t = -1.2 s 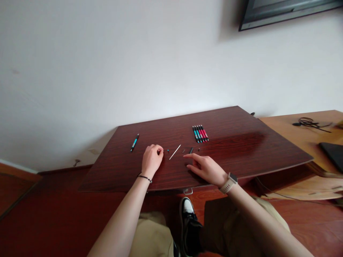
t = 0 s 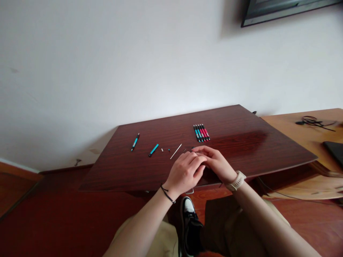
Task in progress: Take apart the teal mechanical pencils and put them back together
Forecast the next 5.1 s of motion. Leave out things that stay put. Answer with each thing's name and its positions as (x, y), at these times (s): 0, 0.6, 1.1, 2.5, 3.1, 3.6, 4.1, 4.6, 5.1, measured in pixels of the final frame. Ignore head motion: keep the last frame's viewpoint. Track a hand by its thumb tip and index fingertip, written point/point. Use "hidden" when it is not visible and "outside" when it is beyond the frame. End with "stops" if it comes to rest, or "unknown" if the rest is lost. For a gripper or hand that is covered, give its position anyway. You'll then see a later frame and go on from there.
small silver push cap: hidden (210, 157) hidden (207, 146) stops
left hand: (202, 165)/(205, 164) (207, 162)/(207, 159) (205, 162)/(206, 163) (199, 165)/(194, 171) (199, 166)/(193, 172) (196, 168)/(194, 173) (196, 168)/(194, 173) (196, 168)/(194, 173) (186, 158)/(186, 160)
right hand: (198, 156)/(194, 152) (216, 139)/(206, 141) (210, 141)/(200, 145) (208, 146)/(208, 146) (207, 150)/(208, 146) (199, 164)/(202, 165) stops

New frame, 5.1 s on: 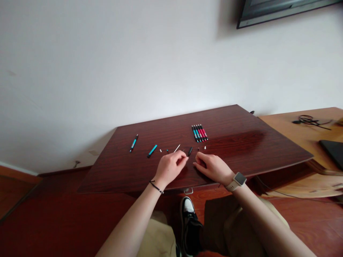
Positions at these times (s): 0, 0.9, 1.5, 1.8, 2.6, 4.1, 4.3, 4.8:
small silver push cap: (205, 148) (205, 148) (205, 148) (205, 148) (204, 151) (197, 155) stops
small white plastic insert: (160, 151) hidden hidden hidden (175, 150) (195, 156) stops
left hand: (185, 158)/(185, 161) (159, 151)/(161, 146) (161, 150)/(162, 146) (167, 149)/(166, 146) (174, 150)/(172, 147) (196, 157)/(195, 158) (196, 158)/(197, 157) (181, 151)/(183, 150)
right hand: (196, 164)/(201, 165) (195, 164)/(200, 166) (201, 156)/(205, 157) (209, 151)/(204, 143) (207, 152)/(204, 152) (200, 157)/(199, 157) stops

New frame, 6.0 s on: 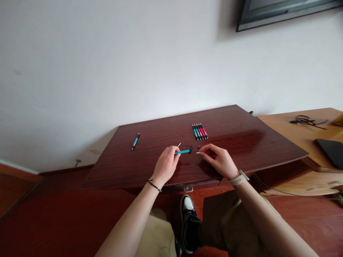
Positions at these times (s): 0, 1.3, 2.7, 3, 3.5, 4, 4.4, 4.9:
teal pencil barrel: (182, 152) (191, 154) (187, 150) (181, 147) (177, 143) (166, 142) (159, 140) (154, 144)
left hand: (178, 154)/(179, 154) (188, 157)/(191, 156) (186, 153)/(187, 151) (182, 149)/(182, 148) (177, 146)/(177, 145) (168, 143)/(167, 143) (161, 141)/(161, 142) (158, 145)/(156, 145)

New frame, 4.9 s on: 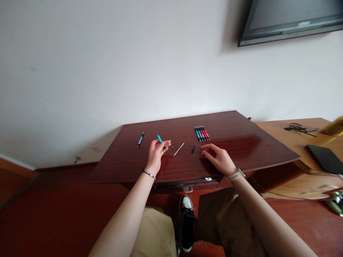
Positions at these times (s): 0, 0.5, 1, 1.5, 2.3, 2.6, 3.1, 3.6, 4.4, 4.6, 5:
teal pencil barrel: (161, 141) (166, 146) (171, 151) (173, 151) (175, 152) (176, 152) (181, 152) (185, 153) (187, 155) (189, 155) (192, 150)
thin white refill tube: (179, 149) (179, 149) (179, 149) (179, 149) (181, 147) (180, 147) (188, 141) (197, 145) (194, 146) (197, 145) (204, 143)
right hand: (204, 153)/(202, 150) (193, 147)/(191, 145) (197, 145)/(195, 143) (197, 148)/(194, 145) (196, 150)/(192, 149) (195, 150)/(192, 149) (194, 149)/(190, 146) (205, 138)/(199, 142) (193, 150)/(190, 156) (196, 147)/(195, 162) (204, 140)/(195, 151)

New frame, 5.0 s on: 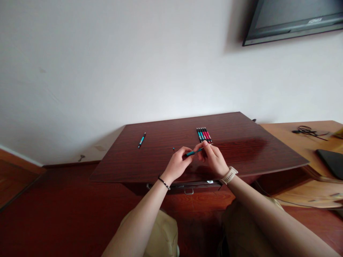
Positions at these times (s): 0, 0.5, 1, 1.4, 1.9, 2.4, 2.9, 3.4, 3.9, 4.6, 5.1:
teal pencil barrel: (193, 152) (198, 149) (200, 148) stops
thin white refill tube: (205, 145) (214, 142) (215, 142) (215, 142) (217, 142) stops
small dark metal pencil tip: (174, 148) (174, 148) (174, 148) (174, 148) (174, 148) (174, 148) (180, 149) (186, 149) (191, 149) stops
left hand: (194, 156)/(193, 155) (192, 151)/(192, 156) (193, 152)/(196, 148) (192, 152)/(195, 148) (188, 149)/(192, 149) (173, 151)/(176, 146) (173, 149)/(175, 150) (184, 152)/(185, 151) (189, 153)/(190, 145) (190, 152)/(190, 145) (188, 150)/(189, 144)
right hand: (205, 142)/(196, 153) (211, 137)/(200, 146) (214, 135)/(206, 146) (212, 136)/(206, 146) (214, 136)/(207, 146) (214, 136)/(210, 146) (214, 135)/(210, 146) (214, 135)/(210, 146) (215, 136)/(209, 146) (214, 137)/(204, 147) (213, 136)/(203, 145)

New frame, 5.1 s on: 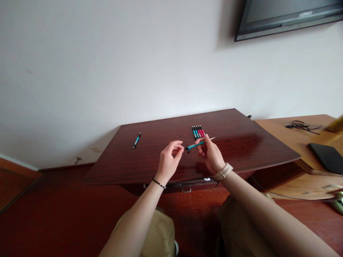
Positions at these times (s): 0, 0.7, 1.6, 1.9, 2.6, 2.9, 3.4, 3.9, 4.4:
left hand: (182, 149)/(182, 144) (185, 149)/(183, 145) (183, 148)/(184, 154) (184, 148)/(185, 153) (183, 147)/(183, 156) (184, 149)/(184, 153) (182, 147)/(184, 155) (185, 151)/(184, 150) (184, 152)/(182, 146)

